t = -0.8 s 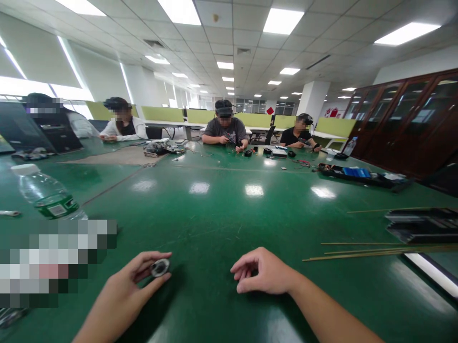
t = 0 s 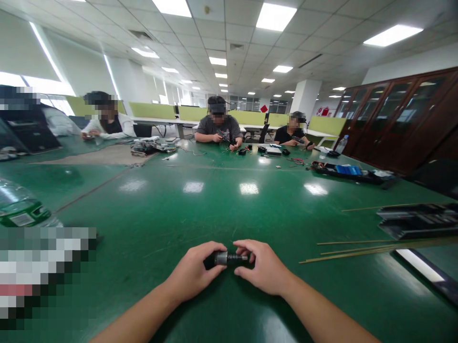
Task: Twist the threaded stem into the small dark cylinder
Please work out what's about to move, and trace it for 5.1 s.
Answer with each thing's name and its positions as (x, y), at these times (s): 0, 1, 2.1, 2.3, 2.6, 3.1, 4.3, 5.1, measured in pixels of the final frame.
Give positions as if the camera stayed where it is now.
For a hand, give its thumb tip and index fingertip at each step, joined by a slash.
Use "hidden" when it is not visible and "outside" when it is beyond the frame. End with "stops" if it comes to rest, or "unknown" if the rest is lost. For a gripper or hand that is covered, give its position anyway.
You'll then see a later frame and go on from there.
right hand: (238, 272)/(233, 246) (235, 271)/(233, 250) (233, 260)/(231, 257) (233, 260)/(231, 257) (234, 260)/(232, 257) (234, 263)/(233, 259) (236, 262)/(236, 260) (237, 261)/(236, 259)

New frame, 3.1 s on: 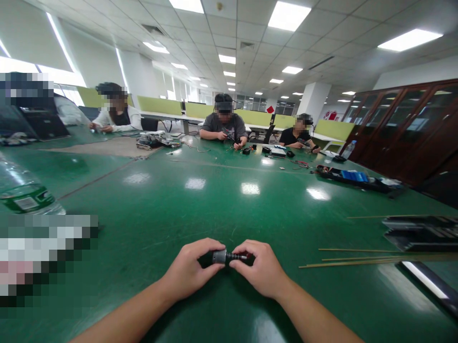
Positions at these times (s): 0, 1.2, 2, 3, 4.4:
grey metal cylinder with threaded stem: (222, 256) (220, 257) (219, 256) (218, 255) (200, 232)
small dark coiled cylinder: (235, 257) (232, 257) (232, 257) (234, 254) (254, 240)
left hand: (221, 263)/(225, 249) (219, 263)/(223, 249) (218, 263)/(222, 249) (216, 261)/(220, 247) (201, 240)/(200, 222)
right hand: (234, 263)/(233, 259) (236, 261)/(236, 259) (237, 260)/(236, 258) (239, 258)/(239, 256) (253, 244)/(253, 242)

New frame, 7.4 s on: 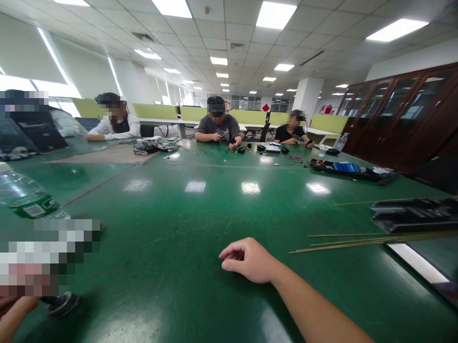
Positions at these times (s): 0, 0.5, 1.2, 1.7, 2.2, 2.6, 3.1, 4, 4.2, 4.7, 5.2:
grey metal cylinder with threaded stem: hidden hidden (211, 228) (214, 249) stops
right hand: (223, 267)/(220, 260) (223, 271)/(219, 263) (233, 252)/(231, 238) (227, 266)/(225, 248) (228, 260)/(224, 252) (227, 261)/(224, 253) (227, 259)/(225, 253) stops

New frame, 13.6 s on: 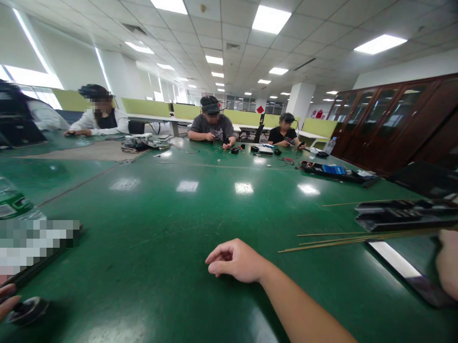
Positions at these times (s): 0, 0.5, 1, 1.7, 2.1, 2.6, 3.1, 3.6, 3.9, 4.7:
grey metal cylinder with threaded stem: hidden hidden (136, 237) (205, 249) stops
right hand: (209, 272)/(206, 265) (209, 275)/(205, 266) (214, 266)/(212, 256) (219, 266)/(217, 241) (218, 260)/(216, 248) (218, 259)/(216, 253) stops

